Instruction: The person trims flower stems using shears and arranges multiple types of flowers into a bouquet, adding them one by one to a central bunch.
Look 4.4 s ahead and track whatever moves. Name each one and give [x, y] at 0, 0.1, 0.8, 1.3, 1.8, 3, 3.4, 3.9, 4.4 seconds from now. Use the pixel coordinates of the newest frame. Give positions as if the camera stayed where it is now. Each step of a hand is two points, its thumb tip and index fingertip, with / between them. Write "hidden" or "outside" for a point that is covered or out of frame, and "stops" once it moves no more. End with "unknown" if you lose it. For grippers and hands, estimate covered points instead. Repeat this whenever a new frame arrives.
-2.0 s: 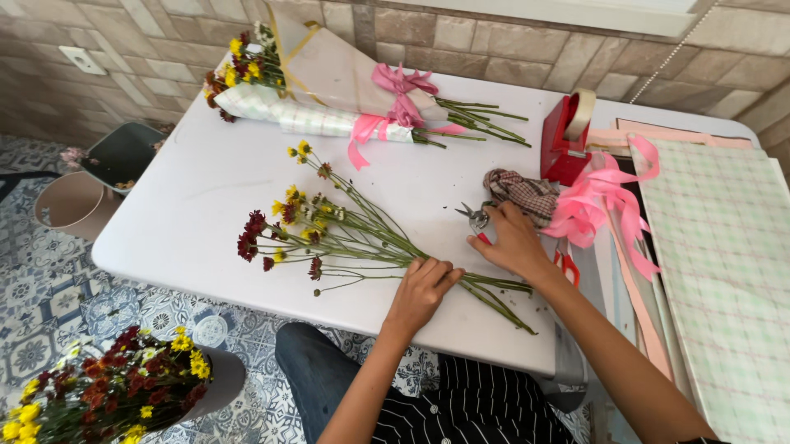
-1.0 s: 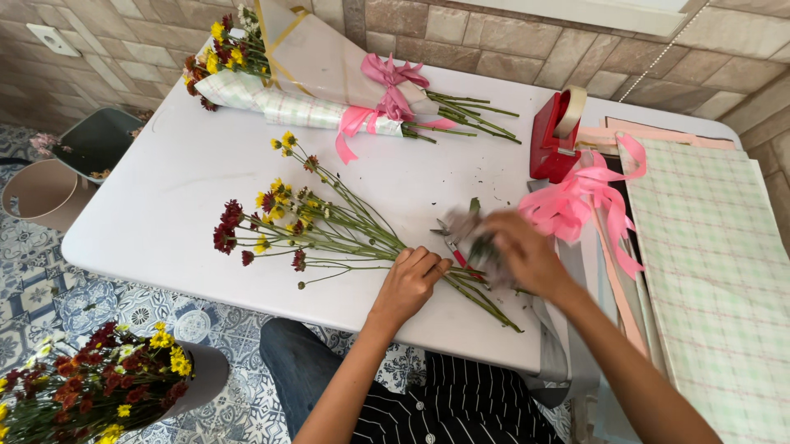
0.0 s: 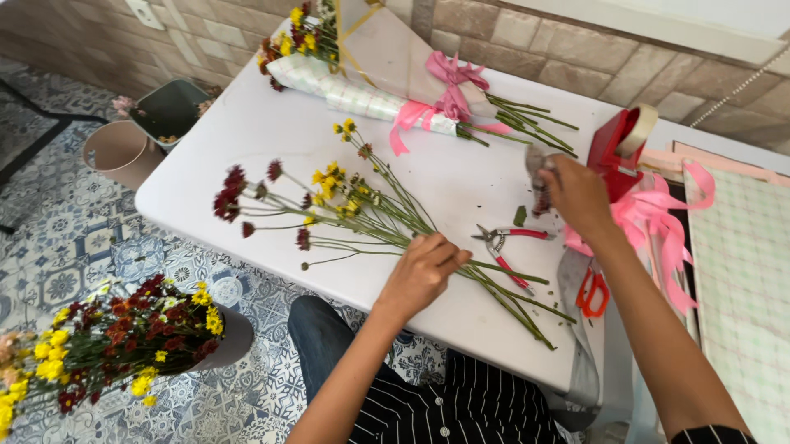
brown checkered cloth: [539, 176] [513, 188] [526, 197] [526, 197] [526, 197] [526, 197] [526, 197] [517, 190] [517, 282]
maroon chrysanthemum stem: [368, 234] [376, 231] [445, 192] [441, 196] [443, 202] stops
left hand: [451, 249]/[464, 254] [457, 256]/[468, 258] [499, 270]/[500, 257] [424, 233]/[427, 227] [425, 221]/[425, 225] [428, 253]/[422, 252] [420, 250]/[409, 253] [420, 243]/[411, 246] [431, 241]/[420, 241]
right hand: [544, 174]/[548, 169] [520, 187]/[520, 172] [511, 274]/[507, 247] [499, 252]/[488, 238] [482, 276]/[480, 271] [553, 324]/[539, 316] [586, 290]/[589, 298] [525, 206]/[521, 185] [522, 292]/[516, 253]

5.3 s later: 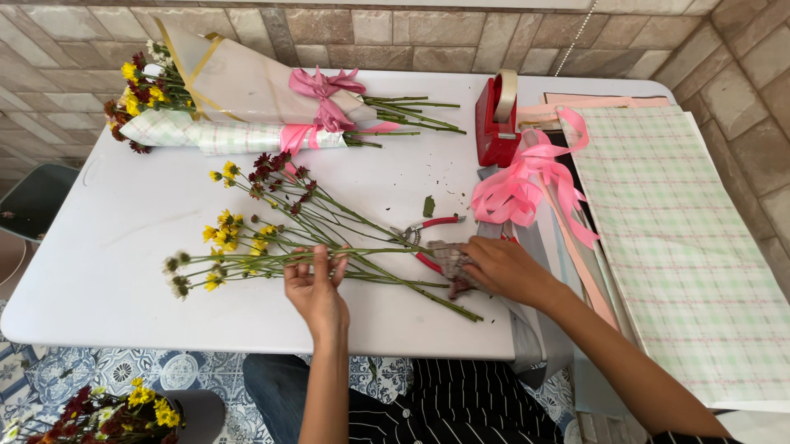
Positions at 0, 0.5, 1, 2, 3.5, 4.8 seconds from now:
red-handled pruning shears: [420, 233] [420, 233] [418, 235] [498, 211] [474, 283] [473, 282]
brown checkered cloth: [454, 265] [445, 175] [441, 189] stops
white chrysanthemum stem: [315, 254] [295, 264] [294, 266] [297, 269] stops
left hand: [317, 249]/[303, 252] [292, 260]/[278, 265] [297, 261]/[283, 263] stops
right hand: [467, 265]/[464, 254] [456, 175]/[453, 162] [431, 231]/[429, 219] [499, 232]/[499, 250] [463, 283]/[454, 285] [458, 290]/[455, 283]

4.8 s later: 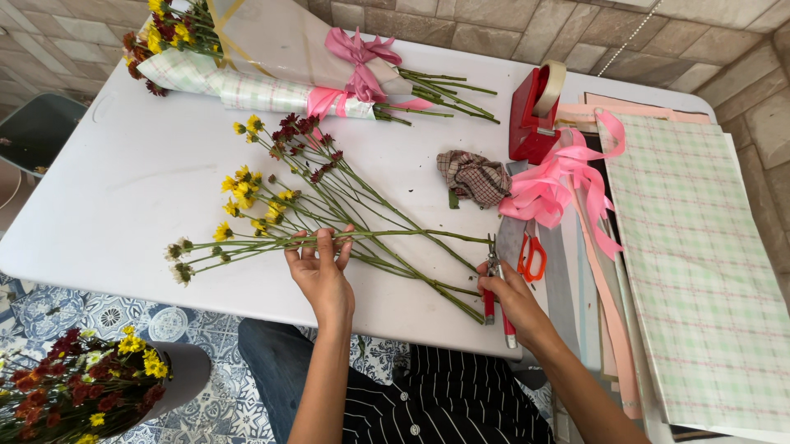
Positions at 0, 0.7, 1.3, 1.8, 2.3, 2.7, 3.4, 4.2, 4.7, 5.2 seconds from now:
red-handled pruning shears: [496, 276] [496, 276] [494, 278] [496, 278] [497, 278] [486, 216] [448, 215] [452, 208] stops
white chrysanthemum stem: [326, 238] [324, 239] [334, 238] [340, 239] [333, 241] [316, 236] [371, 244] [369, 244] [367, 234] [365, 213]
left hand: [321, 232]/[307, 235] [319, 233]/[305, 236] [409, 232]/[380, 228] [417, 229]/[390, 228] [417, 230]/[390, 228] [425, 239]/[398, 230] [471, 285]/[458, 270] [347, 259]/[340, 258] [355, 253]/[350, 253] [349, 259]/[347, 259]
right hand: [481, 282]/[477, 274] [481, 280]/[476, 276] [481, 280]/[476, 280] [482, 282]/[476, 280] [485, 276]/[481, 292] [465, 219]/[485, 198] [442, 220]/[437, 209] [401, 263]/[399, 253] [386, 251]/[394, 241] [386, 229]/[390, 233]

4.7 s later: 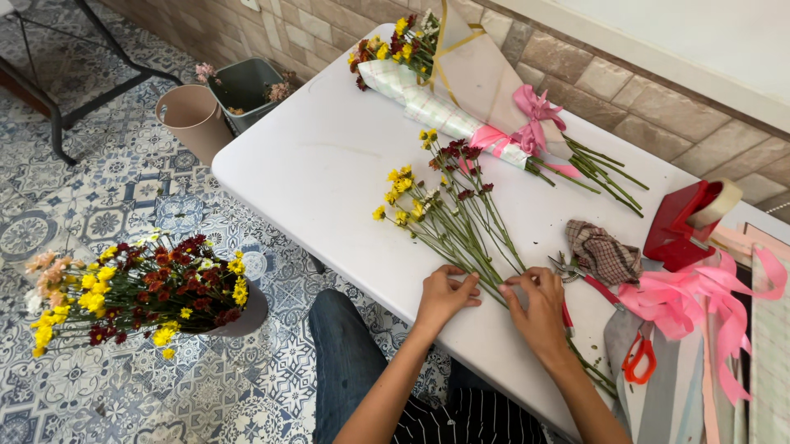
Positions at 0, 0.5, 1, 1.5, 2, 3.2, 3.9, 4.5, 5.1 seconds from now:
white chrysanthemum stem: [491, 265] [502, 246] [488, 246] [475, 257] hidden hidden hidden hidden hidden
rust-red chrysanthemum spray: hidden hidden hidden hidden hidden [205, 300] [215, 280] [204, 278] [197, 265]
left hand: [478, 276]/[466, 275] [473, 279]/[464, 278] [473, 275]/[464, 275] [421, 281]/[425, 280] [267, 315]/[269, 304] [191, 322]/[185, 315] [181, 308]/[184, 305] [170, 312]/[162, 312] [178, 312]/[162, 305]
right hand: [502, 288]/[511, 283] [513, 268]/[515, 274] [484, 251]/[488, 242] [421, 263]/[420, 257] [263, 299]/[260, 298] [212, 315]/[211, 312] [211, 298]/[217, 299] [199, 288]/[201, 290] [192, 273]/[193, 275]

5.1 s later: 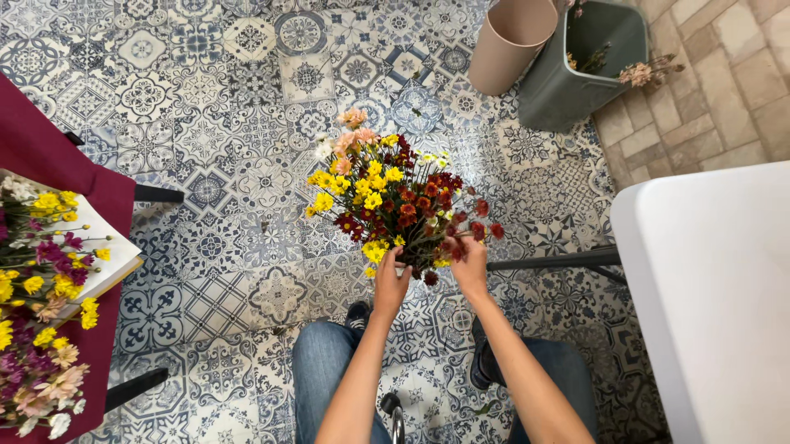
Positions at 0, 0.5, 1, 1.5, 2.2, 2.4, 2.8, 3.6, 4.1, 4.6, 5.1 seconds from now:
rust-red chrysanthemum spray: [463, 241] [507, 256] outside outside outside outside outside outside outside outside outside
left hand: [409, 266]/[401, 247] [460, 289]/[430, 236] outside outside outside outside outside outside outside outside outside
right hand: [450, 242]/[447, 243] [493, 258]/[486, 254] outside outside outside outside outside outside outside outside outside

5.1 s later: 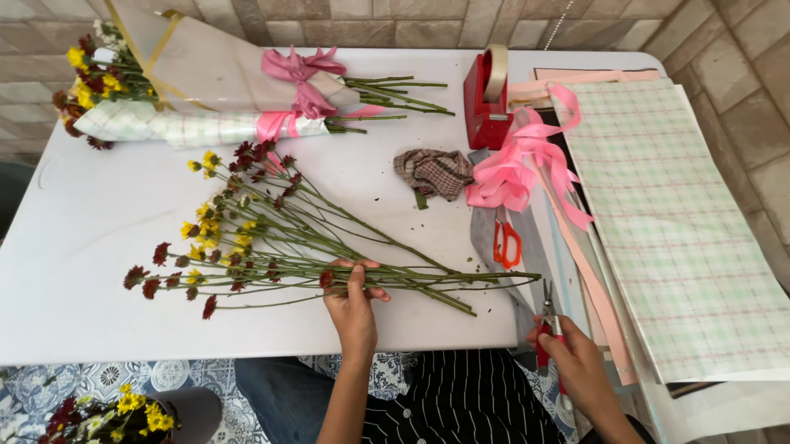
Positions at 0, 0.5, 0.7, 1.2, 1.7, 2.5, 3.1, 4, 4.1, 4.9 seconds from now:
red-handled pruning shears: [548, 323] [543, 315] [540, 312] [540, 311] [534, 306] [431, 225] [437, 229] stops
brown checkered cloth: [433, 173] [433, 173] [433, 173] [433, 173] [433, 173] [433, 173] [433, 173] [458, 266] [467, 266] [508, 196]
rust-red chrysanthemum spray: [327, 275] [329, 274] [328, 274] [326, 275] [320, 273] [343, 284] [341, 276] [319, 261] [304, 262] [328, 270]
left hand: [356, 267]/[356, 267] [354, 268]/[356, 269] [353, 268]/[354, 268] [350, 269]/[350, 270] [346, 269]/[347, 269] [384, 280]/[382, 281] [380, 271]/[381, 271] [362, 254]/[358, 256] [351, 254]/[348, 254] [356, 256]/[354, 255]
right hand: [546, 334]/[534, 320] [539, 324]/[526, 312] [537, 323]/[525, 312] [535, 321]/[525, 311] [529, 312]/[539, 331] [421, 242]/[435, 205] [435, 224]/[441, 201] [461, 278]/[449, 253] [466, 289]/[458, 254] [505, 203]/[517, 185]

